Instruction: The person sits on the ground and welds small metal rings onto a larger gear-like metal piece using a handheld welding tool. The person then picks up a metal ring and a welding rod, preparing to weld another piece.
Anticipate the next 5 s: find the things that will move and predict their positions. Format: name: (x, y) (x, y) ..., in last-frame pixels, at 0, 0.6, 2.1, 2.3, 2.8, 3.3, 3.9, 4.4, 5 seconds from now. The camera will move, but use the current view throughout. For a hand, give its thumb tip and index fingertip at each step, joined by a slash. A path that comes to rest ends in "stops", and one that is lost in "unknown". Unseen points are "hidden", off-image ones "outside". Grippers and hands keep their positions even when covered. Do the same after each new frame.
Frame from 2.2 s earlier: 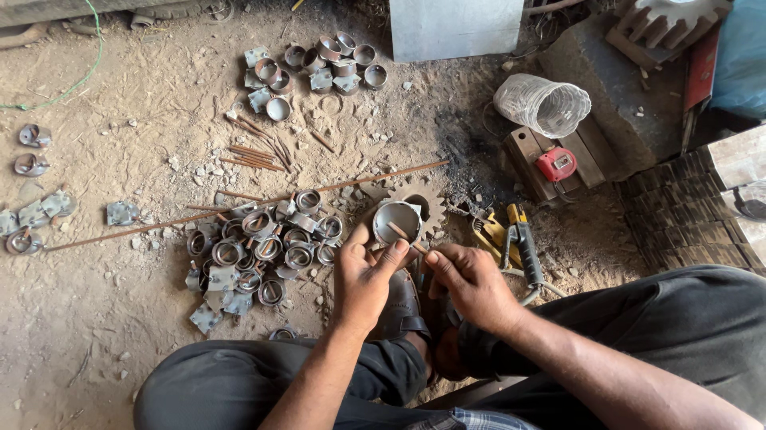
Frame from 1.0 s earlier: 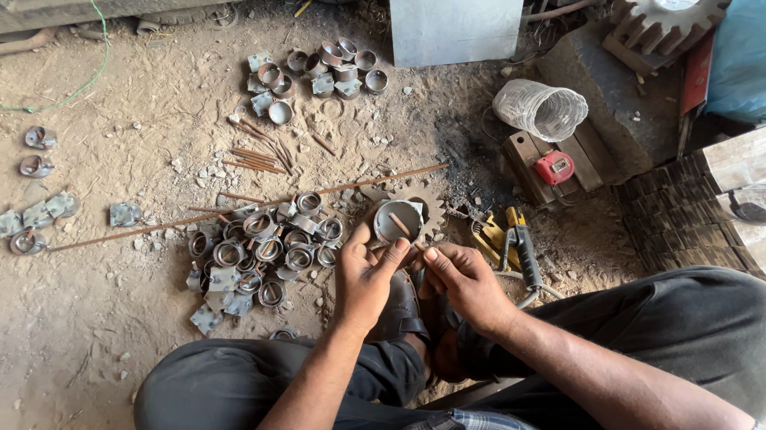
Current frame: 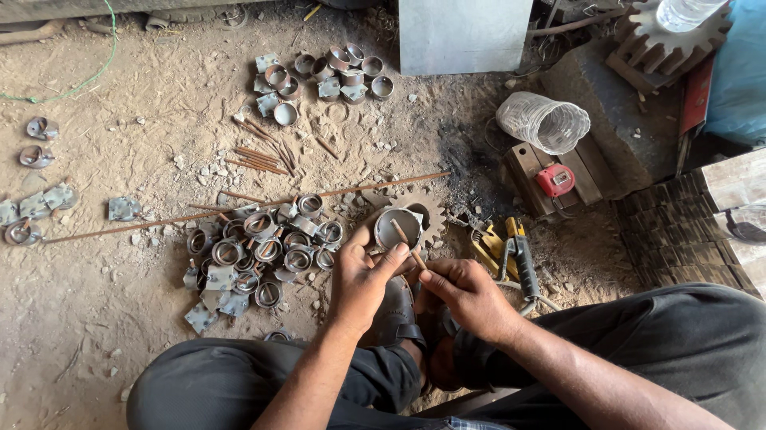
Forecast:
round metal cup piece: (397, 229) (397, 228) (383, 226) (375, 229) (375, 239) (392, 233) (401, 225) (409, 235) (411, 244)
short rusty rod: (409, 245) (409, 245) (400, 245) (394, 253) (395, 260) (407, 256) (415, 247) (423, 260) (425, 273)
small steel ring: hidden hidden hidden hidden hidden hidden hidden (469, 209) (416, 241)
left hand: (404, 246)/(397, 209) (401, 242)/(402, 221) (389, 243)/(387, 225) (379, 245)/(379, 226) (382, 250)/(382, 236) (398, 244)/(395, 226) (402, 235)/(379, 216) (414, 251)/(407, 221) (423, 263)/(420, 234)
right hand: (422, 275)/(416, 290) (427, 270)/(416, 290) (407, 288)/(408, 287) (454, 269)/(447, 240) (564, 127)/(554, 122) (541, 132)/(534, 129) (545, 132)/(531, 121) (494, 212)/(480, 190) (431, 253)/(426, 238)

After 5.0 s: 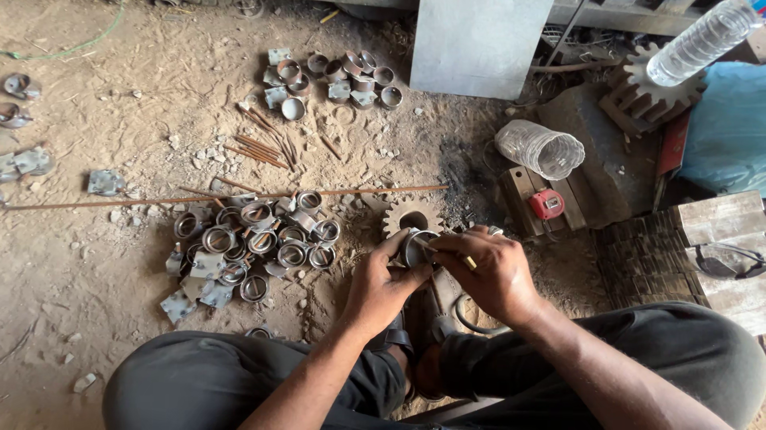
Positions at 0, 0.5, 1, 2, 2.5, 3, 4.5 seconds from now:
round metal cup piece: (420, 248) (416, 242) (400, 225) (409, 224) (410, 226) (413, 229) (428, 220)
short rusty rod: (431, 277) (428, 273) (411, 244) (414, 240) (414, 242) (416, 243) hidden
small steel ring: (427, 245) (421, 240) (401, 224) (409, 226) (410, 228) (412, 243) (433, 233)
left hand: (431, 267)/(429, 239) (423, 263)/(417, 230) (402, 245)/(398, 216) (413, 247)/(407, 216) (412, 248)/(411, 219) (420, 252)/(407, 211) (430, 226)/(413, 210)
right hand: (440, 258)/(436, 243) (443, 255)/(445, 235) (429, 275)/(421, 281) (438, 269)/(420, 276) (438, 268)/(421, 280) (433, 269)/(422, 281) (482, 240)/(473, 227)

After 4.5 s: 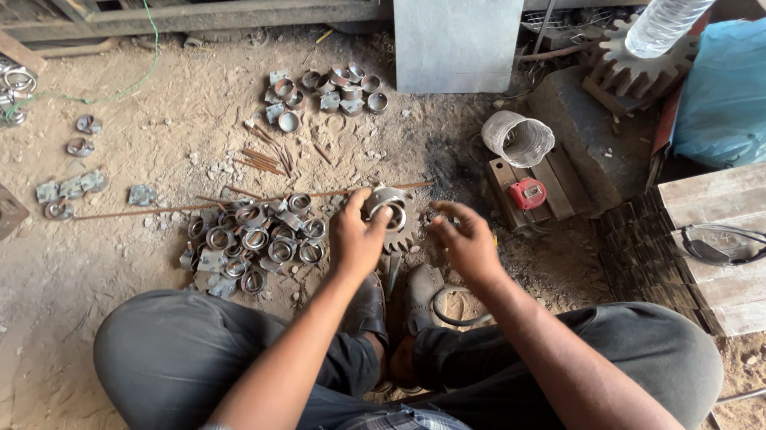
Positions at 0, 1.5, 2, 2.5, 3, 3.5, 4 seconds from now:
round metal cup piece: (385, 205) (382, 212) (386, 228) (370, 207) (366, 203) (384, 226) (390, 238)
left hand: (385, 210)/(372, 197) (376, 217)/(369, 204) (382, 235)/(374, 218) (364, 209)/(368, 206) (364, 209)/(354, 203) (383, 231)/(371, 218) (381, 239)/(377, 228)
right hand: (436, 222)/(431, 211) (431, 224)/(426, 217) (429, 224)/(425, 218) (424, 228)/(420, 221) (421, 229)/(415, 225) stops

